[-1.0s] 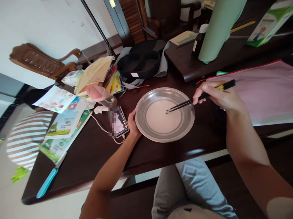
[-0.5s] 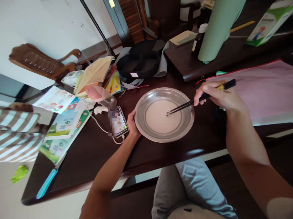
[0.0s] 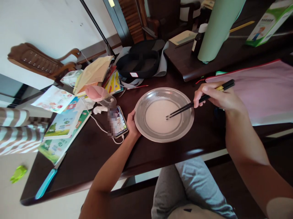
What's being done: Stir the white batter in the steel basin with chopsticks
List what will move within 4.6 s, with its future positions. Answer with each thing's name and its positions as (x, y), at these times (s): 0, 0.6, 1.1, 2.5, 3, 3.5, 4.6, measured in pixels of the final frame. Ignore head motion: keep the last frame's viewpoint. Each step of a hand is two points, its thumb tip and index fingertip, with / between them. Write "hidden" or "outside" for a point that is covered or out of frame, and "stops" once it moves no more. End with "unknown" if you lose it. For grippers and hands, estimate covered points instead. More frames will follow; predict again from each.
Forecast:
pair of black chopsticks: (201, 100) (191, 107) (189, 106) (186, 106) (185, 104) (189, 101) (199, 102)
right hand: (197, 89)/(193, 104) (190, 97)/(187, 110) (190, 96)/(185, 108) (186, 98)/(183, 110) (186, 97)/(182, 109) (188, 94)/(184, 106) (196, 90)/(191, 104)

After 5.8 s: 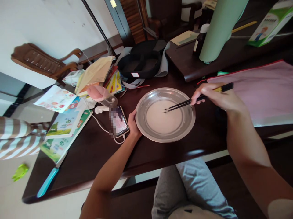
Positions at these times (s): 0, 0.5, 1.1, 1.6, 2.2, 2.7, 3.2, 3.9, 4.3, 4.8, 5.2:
pair of black chopsticks: (199, 99) (201, 97) (199, 104) (196, 104) (190, 102) (195, 99) (202, 98) (190, 107) (196, 106) (192, 106) (197, 105)
right hand: (196, 91)/(191, 103) (198, 88)/(193, 102) (204, 90)/(193, 103) (202, 93)/(191, 105) (196, 94)/(186, 107) (198, 90)/(189, 104) (201, 88)/(193, 103) (191, 97)/(185, 110) (196, 95)/(191, 109) (193, 96)/(187, 109) (197, 93)/(191, 107)

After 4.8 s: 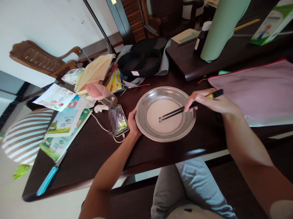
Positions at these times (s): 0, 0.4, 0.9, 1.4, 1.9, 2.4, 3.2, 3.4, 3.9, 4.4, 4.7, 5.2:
pair of black chopsticks: (191, 106) (197, 105) (191, 106) (187, 107) (186, 105) (190, 100) (188, 105) (204, 96) (204, 99) (199, 104) (201, 97) (205, 98)
right hand: (193, 96)/(187, 109) (197, 93)/(191, 107) (193, 97)/(186, 109) (189, 98)/(184, 110) (190, 97)/(184, 109) (191, 94)/(185, 106) (192, 95)/(185, 109) (202, 85)/(194, 102) (203, 86)/(195, 102) (199, 91)/(193, 107) (200, 86)/(193, 102) (204, 85)/(197, 102)

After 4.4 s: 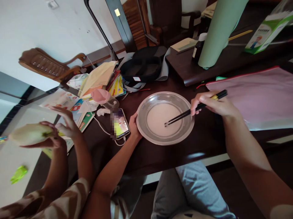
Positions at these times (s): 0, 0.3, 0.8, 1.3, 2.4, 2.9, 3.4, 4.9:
pair of black chopsticks: (196, 109) (198, 103) (201, 103) (199, 107) (187, 109) (191, 105) (198, 103) (195, 109)
right hand: (195, 98)/(190, 111) (196, 93)/(191, 107) (200, 92)/(194, 107) (197, 95)/(194, 111) (189, 103)/(185, 113) (191, 100)/(186, 111) (196, 96)/(191, 109) (194, 99)/(190, 113)

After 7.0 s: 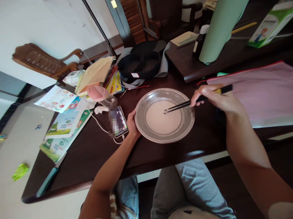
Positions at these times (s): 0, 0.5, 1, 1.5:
pair of black chopsticks: (198, 100) (203, 99) (201, 102) (196, 106)

